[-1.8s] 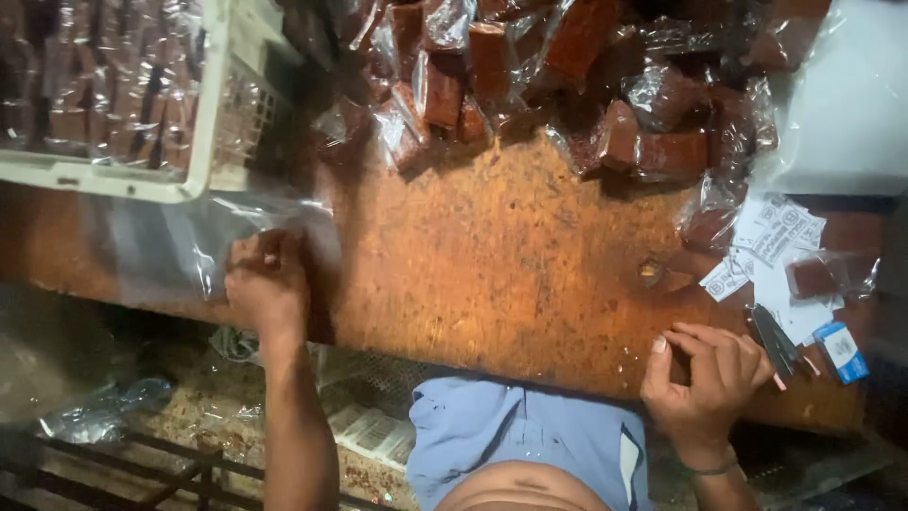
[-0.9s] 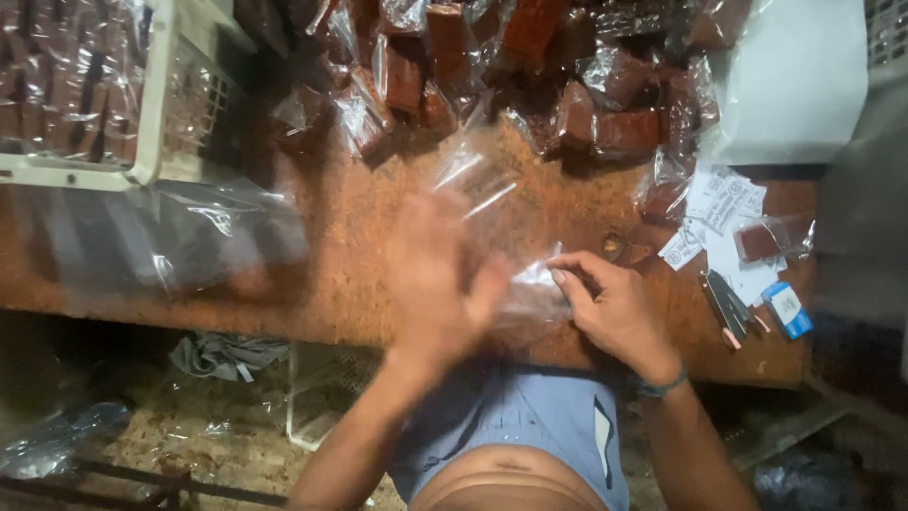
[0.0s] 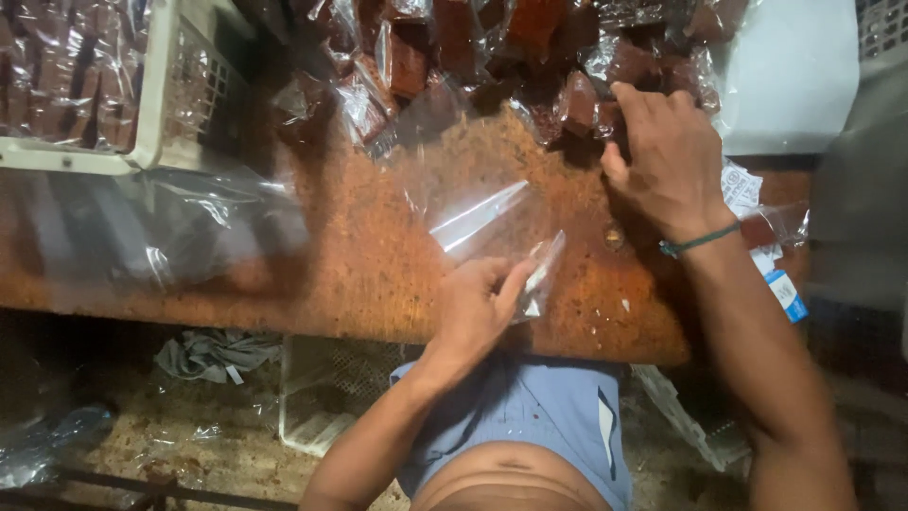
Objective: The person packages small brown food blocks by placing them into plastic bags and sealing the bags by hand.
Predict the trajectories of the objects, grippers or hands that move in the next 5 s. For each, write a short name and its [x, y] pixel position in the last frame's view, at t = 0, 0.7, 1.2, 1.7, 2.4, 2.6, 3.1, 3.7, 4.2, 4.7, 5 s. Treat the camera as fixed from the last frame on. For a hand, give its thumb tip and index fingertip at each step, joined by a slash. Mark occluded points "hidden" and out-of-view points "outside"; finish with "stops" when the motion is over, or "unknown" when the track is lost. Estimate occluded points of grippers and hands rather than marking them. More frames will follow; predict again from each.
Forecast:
clear plastic bag: [475, 206] [454, 208] [449, 213] [433, 214] [429, 214] [426, 210] [422, 208] [455, 220] [532, 198] [517, 197] [517, 197]
wrapped brown block: [610, 118] [568, 222] [573, 214] [573, 214] [558, 253] [578, 254] [541, 244] [551, 308] [556, 275] [558, 250] [548, 237]
wrapped brown block: [620, 61] [620, 61] [605, 62] [603, 174] [560, 231] [587, 234] [543, 224] hidden hidden hidden hidden
left hand: [533, 263]/[516, 299] [513, 333]/[521, 338] [504, 296]/[548, 266] [519, 298]/[534, 276] [502, 312]/[520, 283] [474, 310]/[502, 271] [490, 300]/[515, 242] [511, 314]/[542, 257] [533, 292]/[512, 260] [538, 296]/[525, 304] [540, 288]/[524, 295]
right hand: [616, 148]/[623, 90] [576, 240]/[581, 210] [602, 95]/[610, 53] [626, 173]/[601, 148] [552, 264]/[577, 215] [567, 275]/[627, 198] [565, 263]/[555, 207] [569, 304]/[544, 272] [567, 300]/[571, 250] [571, 281]/[576, 247] [559, 273]/[569, 270]

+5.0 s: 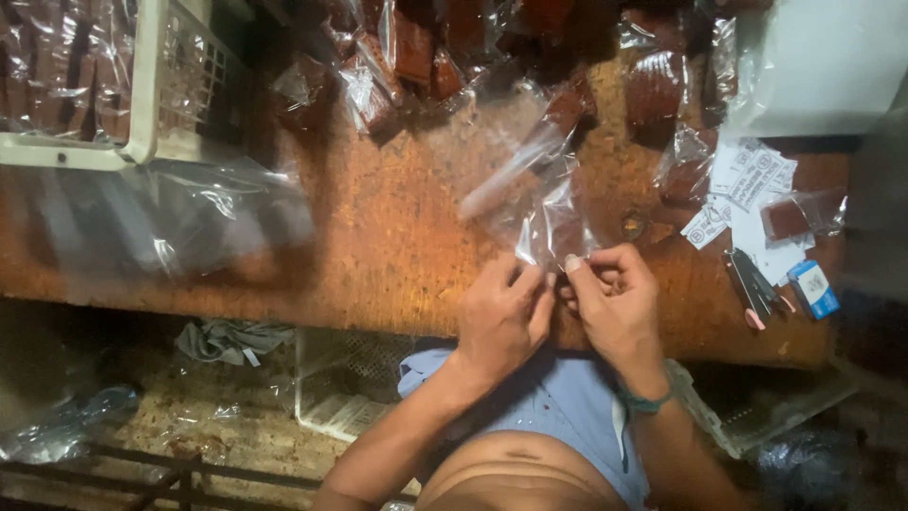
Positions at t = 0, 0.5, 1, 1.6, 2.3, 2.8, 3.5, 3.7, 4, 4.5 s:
clear plastic bag: [528, 185] [498, 180] [490, 177] [486, 170] [482, 167] [483, 164] [476, 145] [479, 154] stops
wrapped brown block: [560, 227] [528, 227] [513, 222] [502, 208] [498, 202] [504, 193] [471, 183] [477, 182] [472, 182] [479, 181]
left hand: [552, 281]/[535, 288] [511, 265]/[487, 270] [506, 268]/[496, 282] [523, 262]/[537, 245] [495, 221]/[473, 187] [495, 218]/[488, 178] [475, 212]/[453, 161] [526, 276]/[429, 203] [481, 238]/[425, 186] [473, 239]/[439, 185]
right hand: [573, 263]/[583, 260] [592, 258]/[558, 216] [530, 222]/[529, 213] [533, 229]/[542, 177] [524, 216]/[530, 195] [512, 220]/[533, 190] [532, 233]/[533, 196] [535, 234]/[540, 176] [506, 221]/[519, 165] [494, 213]/[516, 173]

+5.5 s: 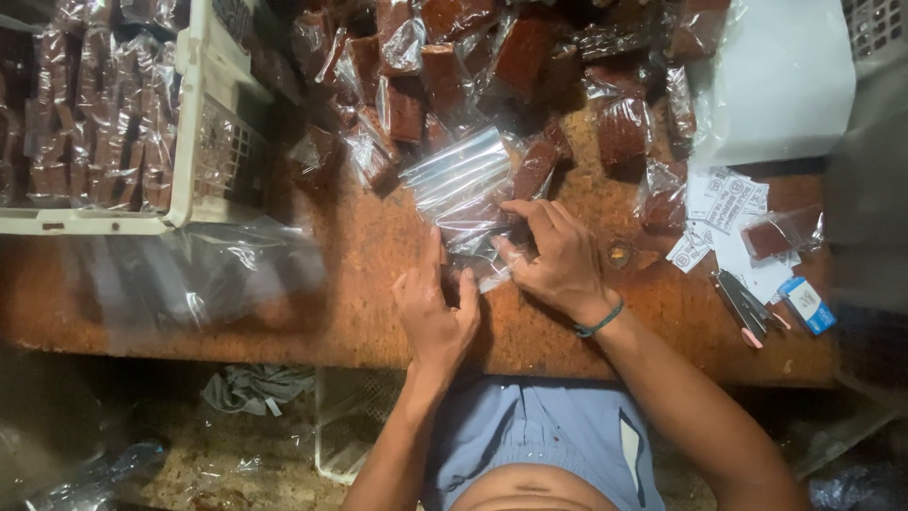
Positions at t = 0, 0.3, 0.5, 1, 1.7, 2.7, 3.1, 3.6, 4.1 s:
wrapped brown block: [536, 169] [536, 169] [540, 175] [497, 207] [429, 259] [408, 297] [410, 299] [421, 304] [418, 305]
wrapped brown block: [621, 132] [621, 132] [621, 132] [621, 132] [621, 132] [563, 112] [557, 110] [610, 101] [579, 98]
wrapped brown block: hidden hidden hidden hidden [585, 151] [585, 151] [585, 151] [585, 151] [608, 142]
left hand: [468, 275]/[435, 232] [469, 274]/[435, 231] [469, 277]/[435, 231] [485, 296]/[443, 258] [450, 263]/[446, 225] [415, 303]/[388, 272] [417, 306]/[394, 274] [429, 311]/[414, 279] [428, 314]/[405, 282]
right hand: [492, 239]/[501, 208] [502, 261]/[500, 208] [535, 205]/[545, 171] [593, 138]/[600, 125] [451, 231]/[433, 198] [580, 133]/[570, 102] [576, 133]/[566, 87] [631, 105]/[641, 89] [580, 148]/[622, 166]

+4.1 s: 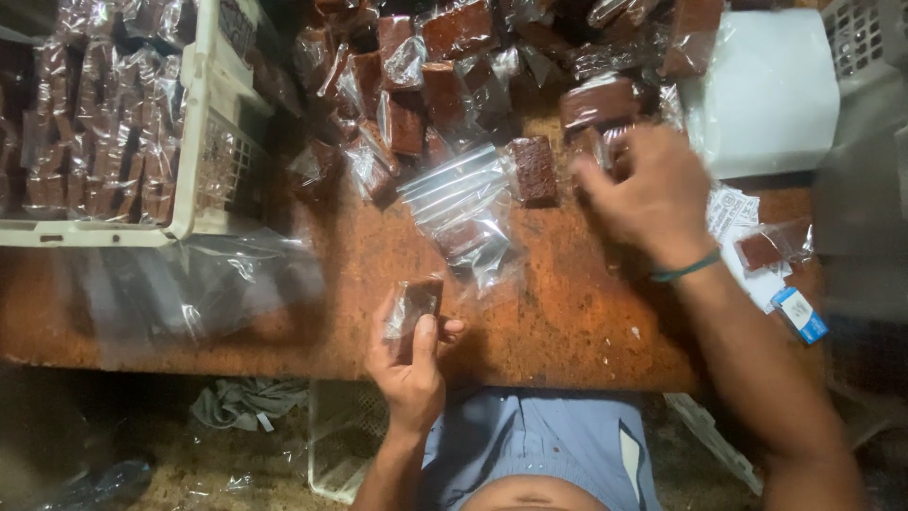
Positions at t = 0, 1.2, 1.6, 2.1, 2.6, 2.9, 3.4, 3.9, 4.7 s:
clear plastic bag: [460, 212] [460, 212] [460, 212] [460, 212] [460, 212] [460, 212] [456, 214] [461, 228] [502, 231]
wrapped brown block: [416, 312] [451, 305] [509, 285] [551, 287] [564, 320] [564, 342] [575, 315] [518, 293] [534, 273]
wrapped brown block: [533, 170] [531, 192] [601, 278] [583, 297] [569, 331] [567, 355] hidden hidden hidden
wrapped brown block: [603, 150] hidden [593, 215] stops
left hand: [427, 320]/[404, 289] [415, 343]/[425, 280] [476, 302]/[499, 255] [543, 312]/[554, 254] [552, 327]/[539, 323] [552, 327]/[528, 333] [479, 289]/[431, 251] [481, 300]/[463, 262] [504, 304]/[491, 258]
right hand: [574, 157]/[616, 175] [571, 184]/[574, 198] [624, 300]/[631, 259] [588, 311]/[608, 285] [569, 354]/[612, 275] [562, 365]/[565, 326] [565, 332]/[565, 284] [532, 282]/[526, 251] [530, 322]/[532, 323]

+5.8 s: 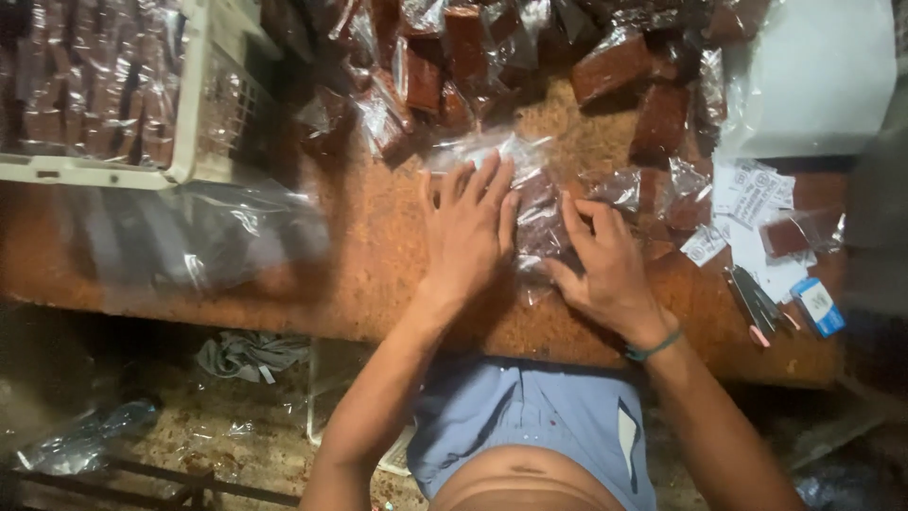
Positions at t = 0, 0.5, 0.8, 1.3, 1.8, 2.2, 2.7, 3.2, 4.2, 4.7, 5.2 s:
clear plastic bag: [522, 210] [525, 205] [530, 194] [524, 187] [513, 179] [513, 179] [513, 179] [513, 179] [517, 201] [538, 199] [529, 194]
wrapped brown block: [610, 68] [610, 68] [610, 68] [610, 68] [615, 64] [612, 140] [616, 263] [591, 325] [554, 274] [573, 244] [553, 235]
wrapped brown block: [660, 122] [660, 122] [660, 122] [659, 121] [502, 226] [477, 208] [557, 234] [576, 298] hidden hidden hidden
left hand: [513, 195]/[510, 164] [547, 216]/[513, 156] [550, 223]/[525, 155] [518, 195]/[537, 141] [534, 229]/[515, 199] [480, 229]/[463, 185] [515, 244]/[547, 212] [554, 294]/[579, 277] [506, 266]/[489, 224] [536, 288]/[533, 240] [527, 290]/[526, 238]
right hand: [542, 259]/[560, 199] [550, 241]/[558, 205] [551, 241]/[568, 247] [625, 137]/[678, 92] [588, 82]/[644, 52] [610, 137]/[636, 130] [622, 286]/[646, 225] [590, 342]/[594, 266] [557, 263]/[549, 226] [568, 272]/[602, 246] [559, 263]/[545, 239]

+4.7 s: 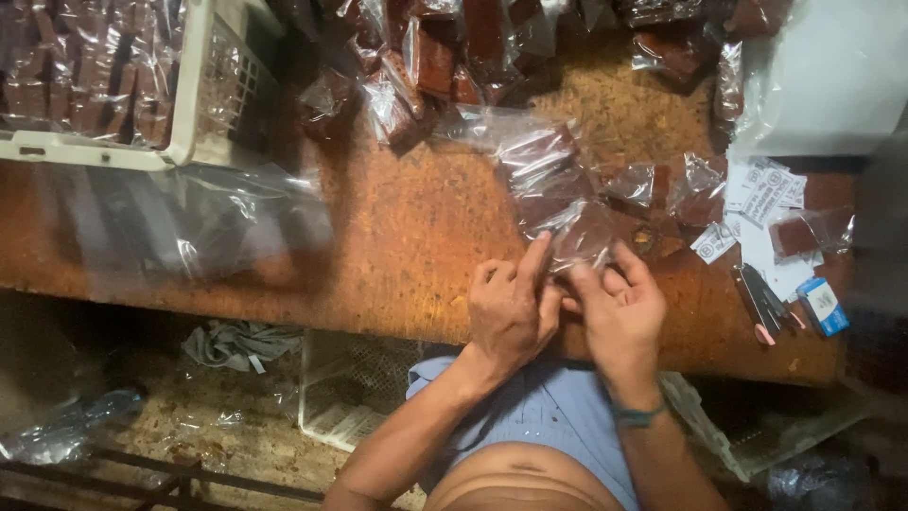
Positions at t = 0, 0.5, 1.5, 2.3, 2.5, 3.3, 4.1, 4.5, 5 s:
clear plastic bag: [550, 192] [542, 187] [525, 181] [561, 234] [567, 231] [557, 222] [539, 203] stops
wrapped brown block: [582, 238] [562, 229] [544, 218] [584, 256] [584, 254] [578, 255] [559, 242] [550, 235] [550, 235]
white printed paper label: hidden hidden hidden hidden hidden hidden hidden [770, 188] [684, 305]
left hand: [545, 283]/[544, 234] [535, 286]/[537, 232] [576, 293]/[569, 268] [521, 188]/[565, 170] [518, 197]/[576, 132] [523, 197]/[516, 139] [570, 216]/[562, 156] [579, 291]/[576, 241] [614, 355]/[598, 309]
right hand: [577, 267]/[610, 241] [567, 258]/[556, 233] [559, 249]/[578, 198] [601, 294]/[585, 205] [599, 287]/[588, 200] [580, 290]/[600, 218] [606, 295]/[588, 234] [756, 208]/[789, 161] [690, 303]/[691, 307]

